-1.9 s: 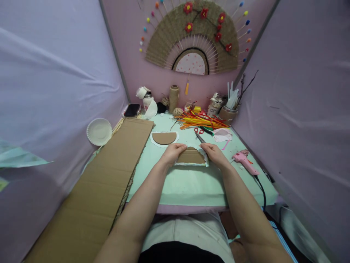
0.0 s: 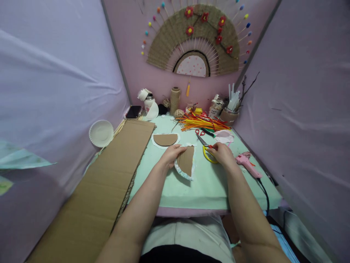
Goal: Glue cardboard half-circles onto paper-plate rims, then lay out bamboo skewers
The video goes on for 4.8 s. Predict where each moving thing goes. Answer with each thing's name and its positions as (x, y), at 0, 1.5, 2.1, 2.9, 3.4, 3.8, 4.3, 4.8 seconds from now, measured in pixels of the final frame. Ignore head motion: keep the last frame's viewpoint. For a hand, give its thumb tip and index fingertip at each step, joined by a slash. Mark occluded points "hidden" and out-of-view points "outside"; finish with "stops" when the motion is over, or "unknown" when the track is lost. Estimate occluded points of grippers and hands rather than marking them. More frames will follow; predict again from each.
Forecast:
paper-covered cardboard half-circle: (185, 162) (180, 176) (180, 178) (188, 157) (190, 161) (189, 164) (188, 153) (189, 147)
large red and yellow scissors: (208, 148) (229, 172) (230, 175) (205, 145) (219, 152) stops
left hand: (190, 148)/(185, 151) (192, 164)/(197, 159) (192, 167)/(199, 164) (185, 146)/(186, 142) (190, 145)/(191, 148) (190, 144)/(190, 149) (183, 141)/(187, 144) (183, 139)/(185, 142)
right hand: (206, 148)/(210, 149) (230, 180)/(228, 167) (231, 182)/(229, 172) (204, 143)/(204, 147) (189, 142)/(193, 146) (188, 143)/(192, 146) (196, 136)/(199, 140) (199, 134)/(200, 139)

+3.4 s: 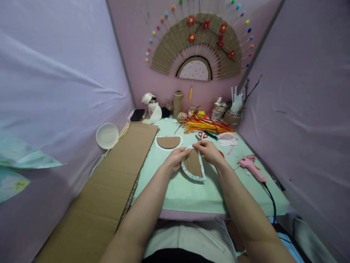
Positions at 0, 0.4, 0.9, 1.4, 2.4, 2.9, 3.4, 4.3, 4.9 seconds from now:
paper-covered cardboard half-circle: (194, 164) (192, 166) (191, 156) (192, 149) (189, 143) (189, 142) (194, 145) (183, 154) (197, 150)
left hand: (193, 148)/(194, 151) (193, 147)/(193, 152) (186, 143)/(190, 147) (186, 142)/(188, 145) (178, 138)/(181, 140) (178, 143)/(180, 139) (181, 139)/(189, 143) (178, 141)/(176, 143) (162, 142)/(162, 142)
right hand: (193, 145)/(196, 149) (191, 146)/(196, 149) (199, 139)/(202, 143) (202, 137)/(203, 142) (202, 138)/(201, 142) (202, 138)/(202, 136) (199, 142)/(199, 140) (187, 152)/(190, 153) (199, 144)/(204, 138)

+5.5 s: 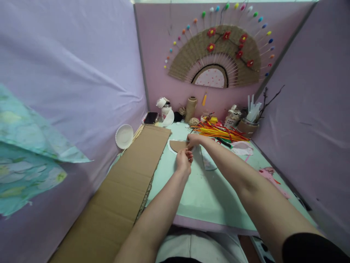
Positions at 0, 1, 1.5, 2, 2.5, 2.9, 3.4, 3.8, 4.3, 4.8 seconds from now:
white-rimmed cardboard half-circle: (179, 146) (214, 149) (221, 154) (222, 153) (215, 149) (218, 150) (227, 155) (229, 157) (228, 157) (225, 157)
pink hot glue gun: (270, 178) (270, 178) (270, 178) (270, 178) (268, 176) (268, 176) (260, 162) (247, 161) (244, 160) (241, 162)
left hand: (186, 149)/(187, 149) (203, 148)/(203, 145) (211, 154)/(209, 149) (206, 151)/(207, 147) (198, 147)/(200, 144) (201, 148)/(202, 145) (207, 150)/(206, 147) (212, 154)/(209, 148) stops
right hand: (186, 150)/(187, 143) (216, 141)/(208, 146) (219, 146)/(211, 152) (218, 147)/(214, 149) (259, 175)/(264, 170) (267, 178)/(271, 178) (257, 167)/(246, 166) (244, 166)/(234, 169) (240, 167)/(231, 171) (237, 168)/(231, 174)

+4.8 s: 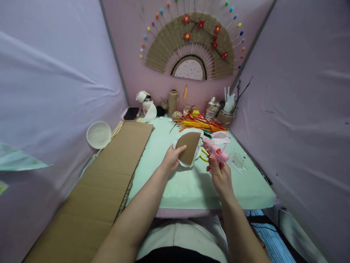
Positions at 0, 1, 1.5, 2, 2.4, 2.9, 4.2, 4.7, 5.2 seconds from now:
white-rimmed cardboard half-circle: (188, 148) (185, 146) (183, 144) (182, 143) (181, 144) (181, 143) (177, 141) (175, 141) (178, 139)
pink hot glue gun: (215, 151) (208, 155) (206, 158) (204, 159) (204, 161) (203, 162) (201, 168) (211, 166) (233, 160)
left hand: (188, 145)/(186, 141) (185, 144)/(184, 139) (183, 142)/(181, 138) (182, 142)/(179, 138) (181, 142)/(178, 138) (180, 141)/(177, 138) (176, 140)/(174, 136) (173, 140)/(171, 137) (173, 139)/(172, 135)
right hand: (211, 157)/(207, 164) (206, 161)/(203, 169) (204, 164)/(202, 172) (202, 166)/(201, 175) (202, 167)/(199, 173) (200, 168)/(197, 172) (199, 174)/(202, 183) (210, 173)/(212, 180) (235, 161)/(239, 156)

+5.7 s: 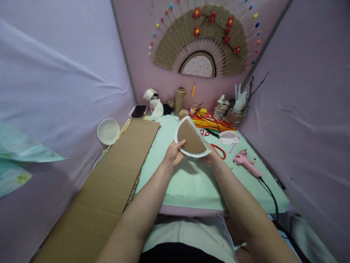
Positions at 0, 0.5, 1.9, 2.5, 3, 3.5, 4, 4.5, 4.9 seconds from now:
white-rimmed cardboard half-circle: (191, 138) (192, 140) (195, 146) (197, 150) (200, 154) (200, 155) (199, 155) (197, 152) (196, 150)
left hand: (186, 140)/(185, 132) (189, 141)/(185, 132) (193, 147)/(191, 138) (195, 150)/(191, 142) (199, 153)/(198, 144) (199, 155)/(196, 148) (198, 154)/(195, 147) (196, 151)/(192, 144) (195, 150)/(191, 143)
right hand: (194, 138)/(188, 141) (197, 138)/(190, 140) (208, 134)/(201, 143) (205, 138)/(205, 147) (213, 133)/(203, 141) (209, 136)/(209, 146) (205, 137)/(205, 146) (202, 139)/(204, 147) (201, 139)/(203, 147)

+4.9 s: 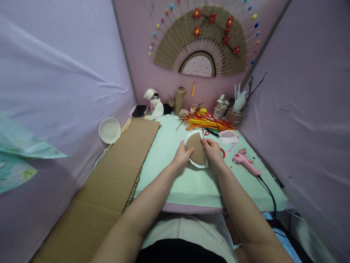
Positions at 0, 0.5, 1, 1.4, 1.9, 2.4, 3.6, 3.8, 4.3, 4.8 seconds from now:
white-rimmed cardboard half-circle: (196, 149) (194, 146) (192, 145) (190, 143) (187, 141) (184, 139) (199, 154) (198, 154) (196, 152) (193, 147)
left hand: (195, 149)/(191, 142) (192, 146)/(188, 140) (190, 145)/(186, 138) (189, 143)/(184, 136) (185, 141)/(181, 135) (182, 140)/(177, 134) (199, 152)/(196, 145) (198, 152)/(196, 144) (196, 149)/(193, 142) (193, 146)/(189, 139)
right hand: (201, 138)/(203, 146) (199, 140)/(201, 147) (199, 140)/(200, 148) (198, 141)/(199, 149) (198, 141)/(199, 150) (195, 145)/(197, 152) (208, 135)/(207, 144) (208, 136)/(206, 143) (205, 137)/(204, 144) (201, 140)/(203, 147)

